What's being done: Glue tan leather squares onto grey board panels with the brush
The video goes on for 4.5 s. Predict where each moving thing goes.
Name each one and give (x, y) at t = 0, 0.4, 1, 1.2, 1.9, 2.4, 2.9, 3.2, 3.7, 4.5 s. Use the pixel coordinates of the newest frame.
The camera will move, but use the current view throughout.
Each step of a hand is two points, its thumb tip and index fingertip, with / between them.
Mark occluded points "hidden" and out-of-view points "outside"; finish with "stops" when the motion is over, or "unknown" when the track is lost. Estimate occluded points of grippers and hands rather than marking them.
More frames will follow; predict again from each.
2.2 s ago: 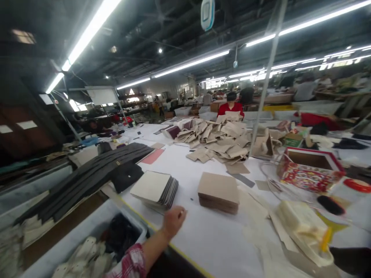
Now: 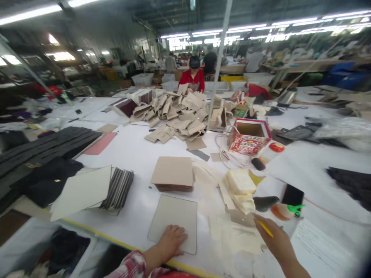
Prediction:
yellow-handled glue brush: (264, 227) (203, 187) (142, 147) (155, 147) (176, 171) (174, 189) (176, 208) (182, 218) (180, 209) (184, 207)
tan leather square: (173, 171) (173, 171) (173, 171) (173, 171) (173, 172) (155, 167) (169, 205) (174, 221) (174, 215) (173, 216)
left hand: (182, 256)/(187, 237) (173, 201)/(177, 191) (170, 187)/(174, 178) (171, 187)/(175, 178) (174, 181)/(174, 178) (145, 177)/(144, 174) (143, 209)/(146, 203) (151, 216)/(152, 218) (154, 210)/(153, 215) (155, 210)/(153, 216)

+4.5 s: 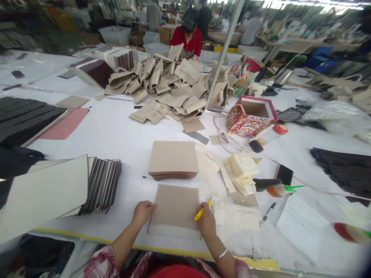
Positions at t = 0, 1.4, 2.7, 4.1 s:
yellow-handled glue brush: (202, 211) (201, 205) (191, 204) (221, 204)
left hand: (155, 204)/(153, 211) (153, 203)/(155, 196) (153, 198)/(155, 199) (170, 216)/(173, 204)
right hand: (199, 209)/(200, 208) (198, 206)/(197, 201) (186, 205)/(186, 201) (215, 199)/(213, 193)

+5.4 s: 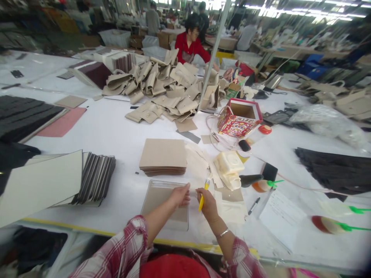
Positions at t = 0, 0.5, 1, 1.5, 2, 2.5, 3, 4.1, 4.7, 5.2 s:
yellow-handled glue brush: (203, 198) (195, 197) (186, 187) (186, 186) (186, 186) (189, 191) (158, 200) (178, 189) (164, 180) (187, 208)
thin white strip: (193, 195) (177, 194) (164, 183) (164, 182) (165, 183) (156, 184) (156, 184) hidden hidden hidden
grey board panel: (41, 185) (41, 185) (41, 185) (41, 185) (41, 185) (41, 185) (61, 196) (164, 204) stops
left hand: (190, 187)/(190, 192) (170, 189)/(167, 195) (152, 182)/(149, 188) (153, 182)/(149, 187) (153, 182)/(148, 187) (126, 190)/(126, 181) (87, 209)/(93, 198) (162, 225)/(167, 216) stops
right hand: (199, 194)/(197, 192) (190, 195)/(191, 194) (182, 186)/(184, 184) (182, 185)/(184, 183) (183, 185)/(185, 183) (181, 189)/(184, 185) (150, 204)/(152, 197) (177, 187)/(174, 186) (162, 179)/(161, 181) (185, 208)/(183, 203)

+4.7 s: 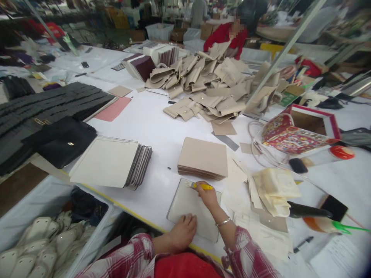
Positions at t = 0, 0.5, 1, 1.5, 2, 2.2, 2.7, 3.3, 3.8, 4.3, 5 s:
yellow-handled glue brush: (201, 186) (224, 224) (197, 207) (208, 195) (248, 211) (261, 213) (228, 165) (228, 166) (229, 166) (229, 166) (230, 218)
tan leather square: (203, 156) (203, 156) (203, 156) (203, 156) (203, 156) (205, 156) (205, 156) (205, 156) (206, 155) (208, 153) (197, 205)
left hand: (193, 234)/(198, 223) (190, 232)/(198, 225) (193, 235)/(199, 224) (193, 235)/(198, 225) (210, 177)/(213, 163) (204, 170)/(204, 164) (187, 156)/(185, 152) (183, 154)/(185, 150) (184, 155)/(186, 148) (196, 149)/(194, 146) (179, 195)/(177, 201)
right hand: (199, 184)/(197, 185) (222, 223)/(219, 216) (197, 208)/(193, 201) (207, 192)/(203, 195) (248, 208)/(242, 201) (256, 209)/(251, 201) (221, 162)/(225, 160) (222, 163)/(225, 161) (223, 163)/(225, 161) (225, 163)/(228, 160) (223, 213)/(224, 214)

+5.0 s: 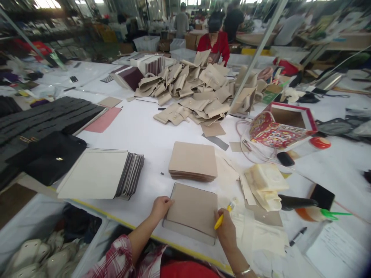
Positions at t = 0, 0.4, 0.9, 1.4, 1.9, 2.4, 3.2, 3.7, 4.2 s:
yellow-handled glue brush: (223, 217) (219, 215) (217, 214) (217, 212) (216, 210) (213, 210) (222, 203) (230, 244) (246, 234)
left hand: (173, 200)/(171, 206) (172, 199)/(170, 205) (172, 200)/(170, 205) (172, 200)/(170, 205) (172, 200)/(170, 203) (180, 206)/(186, 200) (186, 216)/(190, 205) (186, 215)/(191, 207) (225, 243)/(222, 223)
right hand: (216, 214)/(218, 214) (213, 212)/(214, 212) (214, 211)/(214, 211) (216, 213)/(214, 210) (215, 213)/(213, 208) (214, 212)/(210, 205) (217, 197)/(215, 198) (225, 247)/(223, 240) (239, 232)/(239, 232)

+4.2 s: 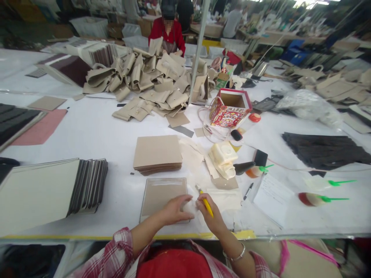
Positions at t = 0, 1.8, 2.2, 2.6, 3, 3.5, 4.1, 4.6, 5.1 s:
yellow-handled glue brush: (205, 202) (186, 181) (188, 180) (182, 188) (164, 201) (186, 198) (254, 185) (238, 184) (243, 175)
thin white strip: (192, 205) (165, 181) (165, 181) (162, 181) (162, 181) hidden hidden hidden hidden
grey board panel: (36, 193) (36, 193) (36, 193) (36, 193) (55, 205) (161, 201) (164, 199) stops
left hand: (191, 216)/(189, 200) (152, 183)/(149, 188) (151, 184)/(149, 181) (142, 195)/(140, 185) (78, 221)/(87, 209) (160, 226)/(164, 217) (159, 222)/(164, 216) (163, 219)/(164, 210) (166, 173)/(167, 161)
right hand: (200, 202)/(201, 202) (181, 181)/(183, 179) (181, 182)/(184, 178) (174, 190)/(177, 182) (155, 205)/(156, 199) (183, 199)/(183, 198) (248, 178)/(243, 179) (236, 183)/(234, 178) (238, 168)/(235, 175)

